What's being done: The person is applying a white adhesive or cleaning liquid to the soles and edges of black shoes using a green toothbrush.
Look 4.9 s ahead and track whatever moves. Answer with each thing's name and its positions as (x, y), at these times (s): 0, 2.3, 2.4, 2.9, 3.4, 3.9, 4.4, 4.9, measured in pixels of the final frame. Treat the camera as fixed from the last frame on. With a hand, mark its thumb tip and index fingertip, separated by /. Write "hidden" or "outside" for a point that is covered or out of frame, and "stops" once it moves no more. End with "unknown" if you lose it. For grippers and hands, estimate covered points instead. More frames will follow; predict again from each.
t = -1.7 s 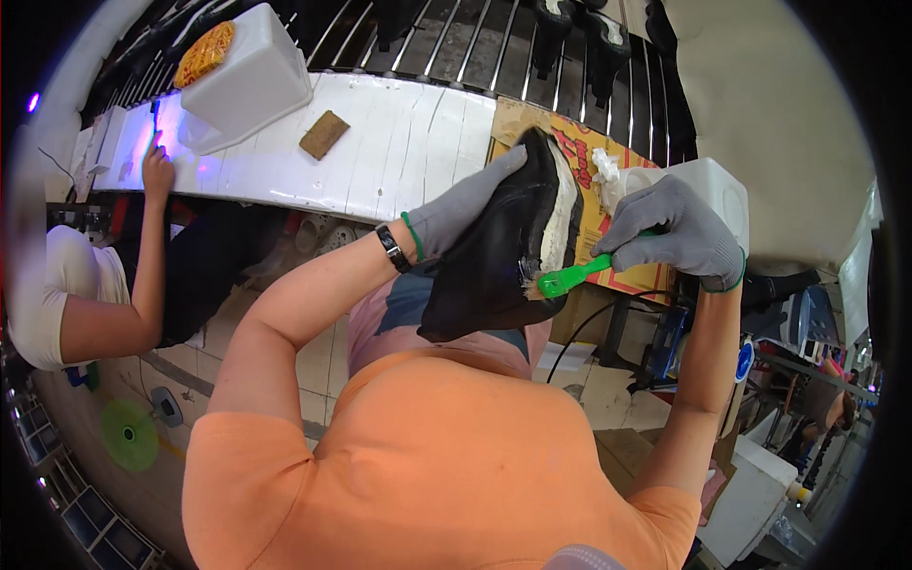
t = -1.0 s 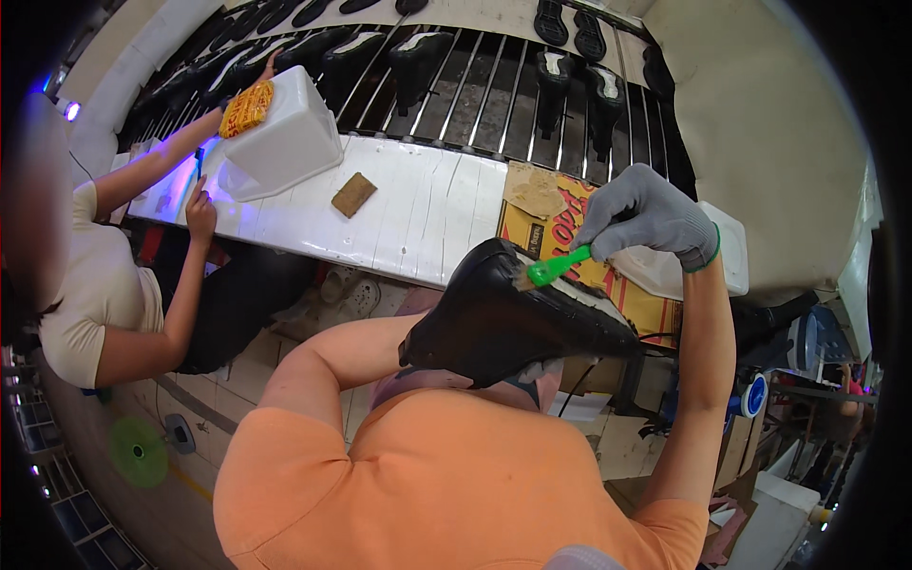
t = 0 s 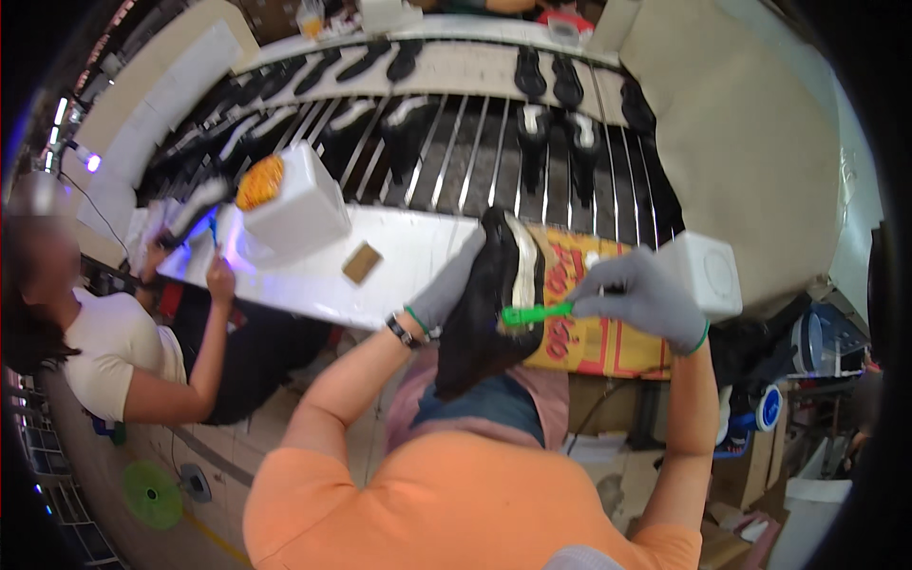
green toothbrush: (542, 311) (716, 198) (718, 198) (720, 199) (722, 207) (718, 203) (716, 207) (709, 214)
black boot with white underside: (494, 302) (408, 161) (435, 136) (471, 138) (471, 138) (434, 138) stops
black boot with white underside: (583, 151) (583, 151) (583, 151) (583, 151) (583, 151) (583, 151) (583, 151) (556, 151)
left hand: (480, 228)/(503, 231) (399, 187)/(378, 176) (435, 159)/(407, 151) (523, 132)/(536, 128) (470, 175)/(429, 143) (436, 160)/(411, 163) (512, 175)/(507, 162) (533, 114)/(544, 126)
right hand: (578, 318)/(577, 303) (721, 220)/(719, 218) (722, 221)/(719, 218) (723, 227)/(724, 220) (723, 233)/(725, 225) (722, 230)/(722, 223) (720, 233)/(721, 225) (714, 238)/(717, 225)

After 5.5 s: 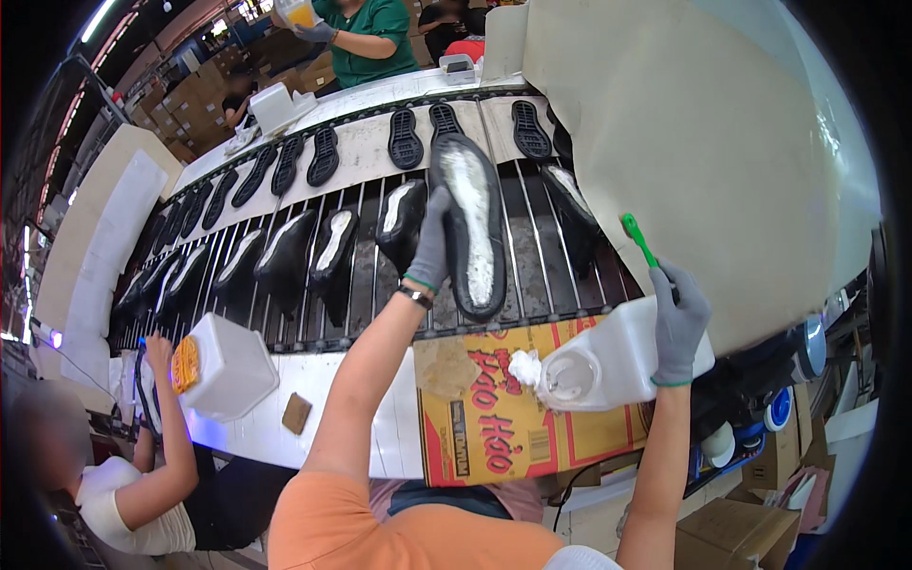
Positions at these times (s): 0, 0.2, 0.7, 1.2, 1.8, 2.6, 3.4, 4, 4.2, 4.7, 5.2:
green toothbrush: (641, 244) (652, 243) (642, 345) (587, 384) (576, 386) (480, 441) (463, 408) (459, 412) (461, 373) (453, 455) (420, 522)
black boot with white underside: (469, 228) (357, 304) (316, 437) (379, 440) (356, 448) (401, 470) (408, 474) (400, 477) (394, 479) (391, 484) (380, 499)
left hand: (440, 190)/(465, 187) (318, 307)/(332, 278) (370, 427)/(349, 408) (396, 436)/(378, 407) (395, 452)/(392, 427) (433, 449)/(395, 427) (437, 466)/(398, 464) (431, 462)/(388, 465) (435, 464)/(378, 467) (425, 463)/(380, 462) (416, 479)/(370, 459)
right hand: (658, 274)/(661, 263) (665, 268)/(670, 249) (655, 375)/(667, 355) (595, 409)/(607, 405) (588, 397)/(598, 396) (504, 461)/(493, 448) (482, 432)/(486, 421) (484, 430)/(487, 427) (479, 390)/(482, 388) (476, 477)/(476, 466) (447, 536)/(436, 520)

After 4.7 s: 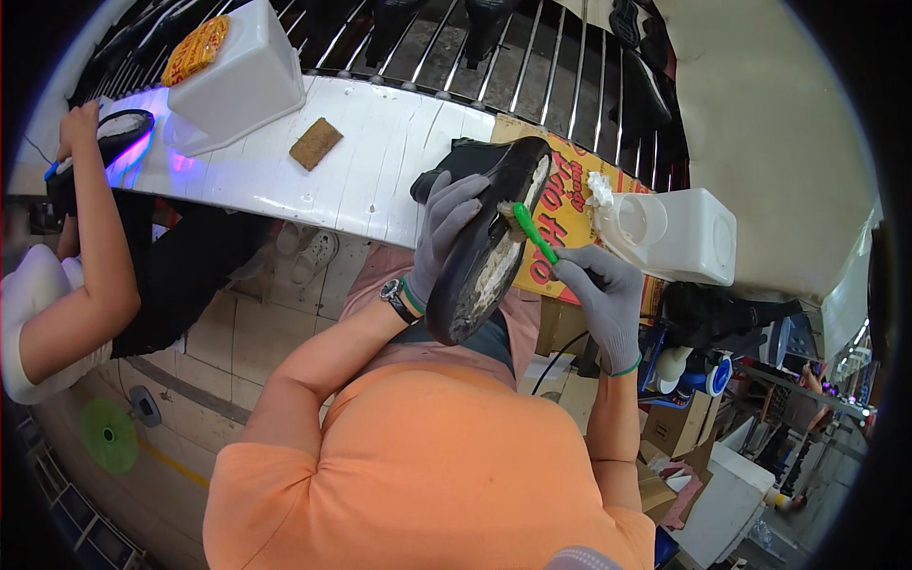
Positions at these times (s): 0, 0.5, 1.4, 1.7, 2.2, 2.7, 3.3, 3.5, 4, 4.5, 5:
green toothbrush: (536, 235) (511, 298) (607, 151) (644, 114) (584, 143) (637, 245) (636, 234) (632, 238) (529, 222) (522, 147) (523, 175)
black boot with white underside: (484, 237) (485, 246) (536, 183) (534, 181) (519, 159) (464, 231) (462, 247) (473, 253) (484, 253) stops
left hand: (499, 234)/(473, 206) (505, 244)/(491, 188) (495, 214)/(556, 167) (486, 214)/(548, 173) (464, 194)/(523, 149) (427, 174)/(486, 198) (434, 190)/(474, 209) (442, 191)/(479, 214) (467, 192)/(485, 210) stops
right hand: (557, 268)/(555, 257) (541, 324)/(543, 297) (655, 193)/(667, 165) (689, 163)/(698, 141) (622, 169)/(627, 158) (636, 269)/(644, 273) (634, 257)/(626, 262) (638, 255)/(624, 243) (555, 240)/(558, 232) (547, 161)/(554, 162) (554, 185)/(555, 183)

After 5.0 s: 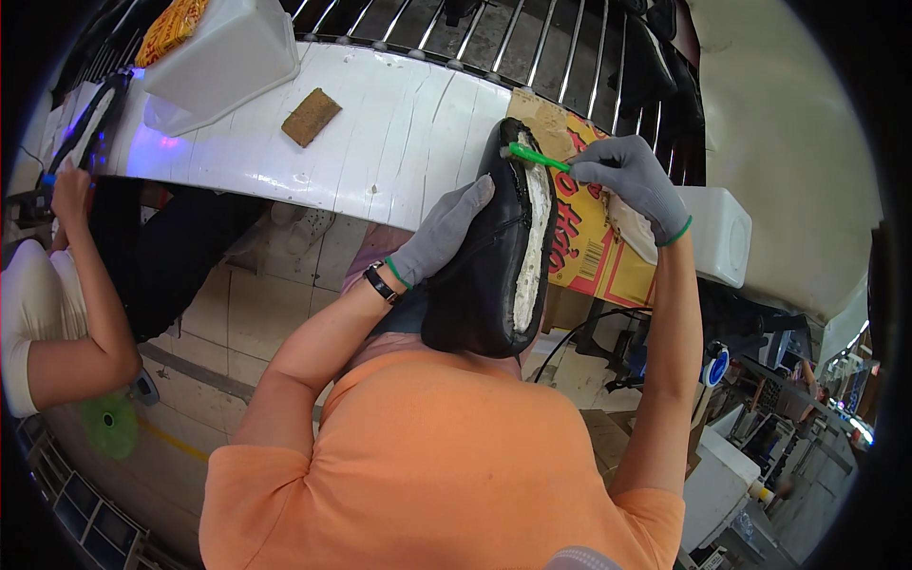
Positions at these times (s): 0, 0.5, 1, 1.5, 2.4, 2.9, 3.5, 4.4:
green toothbrush: (542, 158) (546, 260) (540, 292) (555, 300) (573, 305) (587, 302) (588, 304) (513, 183)
black boot with white underside: (496, 245) (501, 247) (504, 250) (498, 229) (508, 254) (508, 310) (510, 333) (486, 163)
left hand: (484, 181)/(500, 197) (487, 179)/(508, 198) (482, 178)/(502, 194) (457, 152)/(483, 165) (506, 147)/(522, 169) (571, 213)/(595, 243) (541, 364)/(561, 348) (437, 243)/(404, 124)
right hand: (575, 172)/(575, 169) (582, 267)/(583, 259) (580, 301)/(582, 293) (589, 312)/(587, 305) (607, 312)/(607, 298) (622, 301)/(620, 284) (618, 304)/(612, 270) (530, 211)/(526, 200)

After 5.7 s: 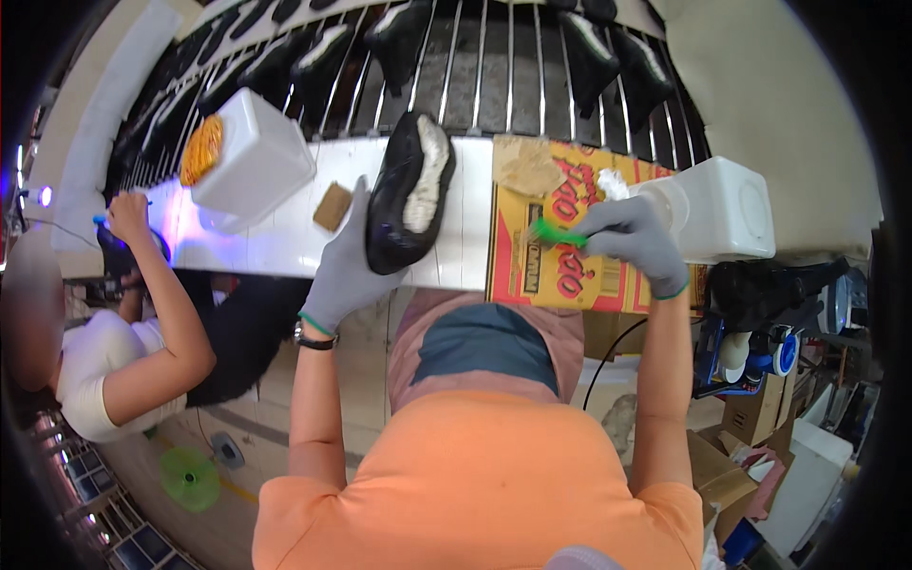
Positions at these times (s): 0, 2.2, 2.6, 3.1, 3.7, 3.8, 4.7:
green toothbrush: (561, 235) (794, 224) (796, 231) (790, 214) (716, 170) (675, 204) (662, 245)
black boot with white underside: (410, 192) (471, 50) stops
black boot with white underside: (643, 71) (623, 72) (652, 71) (574, 60) (407, 210) (400, 211) (424, 249)
left hand: (402, 263)/(361, 182) (592, 16)/(599, 34) (638, 46)/(634, 53) (485, 4)/(516, 11) (437, 226)/(407, 198) (435, 221)/(402, 197) (471, 273)/(438, 231)
right hand: (587, 246)/(575, 237) (784, 232)/(769, 213) (785, 241)/(772, 222) (780, 223)/(773, 204) (720, 211)/(715, 199) (688, 239)/(691, 228) (669, 258)/(654, 253)

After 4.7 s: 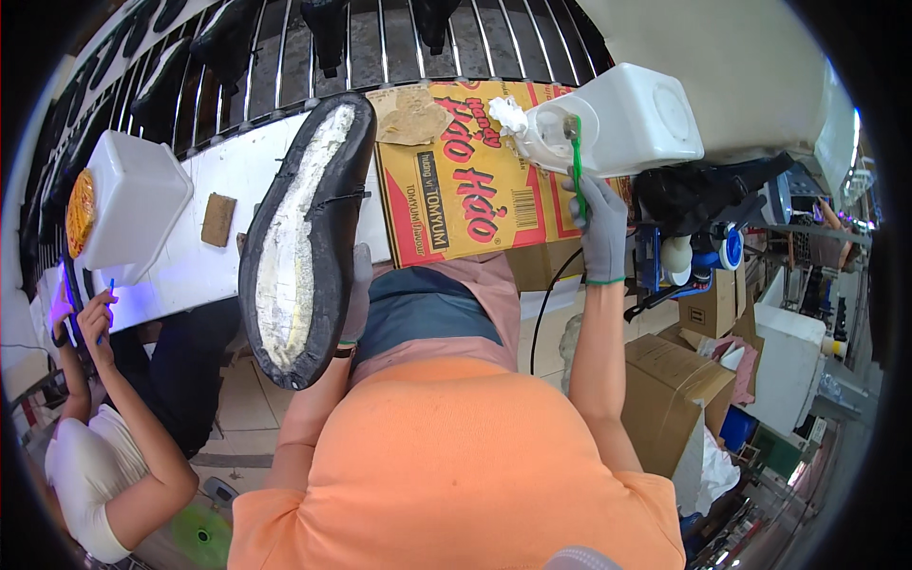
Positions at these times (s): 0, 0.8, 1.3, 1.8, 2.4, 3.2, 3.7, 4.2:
green toothbrush: (577, 164) (444, 304) (447, 155) (459, 191) (445, 212) (419, 321) (469, 181) (444, 130)
black boot with white underside: (306, 239) (405, 241) (414, 241) (413, 239) (399, 250) (388, 261) (376, 221) (388, 175)
left hand: (370, 247)/(324, 213) (430, 245)/(381, 222) (425, 237)/(391, 238) (420, 241)/(390, 242) (415, 235)/(360, 227) (415, 259)/(371, 179) (406, 298)/(417, 145) (392, 262)/(424, 148)
right hand: (587, 177)/(570, 175) (476, 313)/(466, 286) (481, 184)/(479, 171) (496, 201)/(493, 193) (487, 234)/(477, 218) (480, 331)/(456, 297) (517, 220)/(518, 175) (522, 165)/(519, 121)

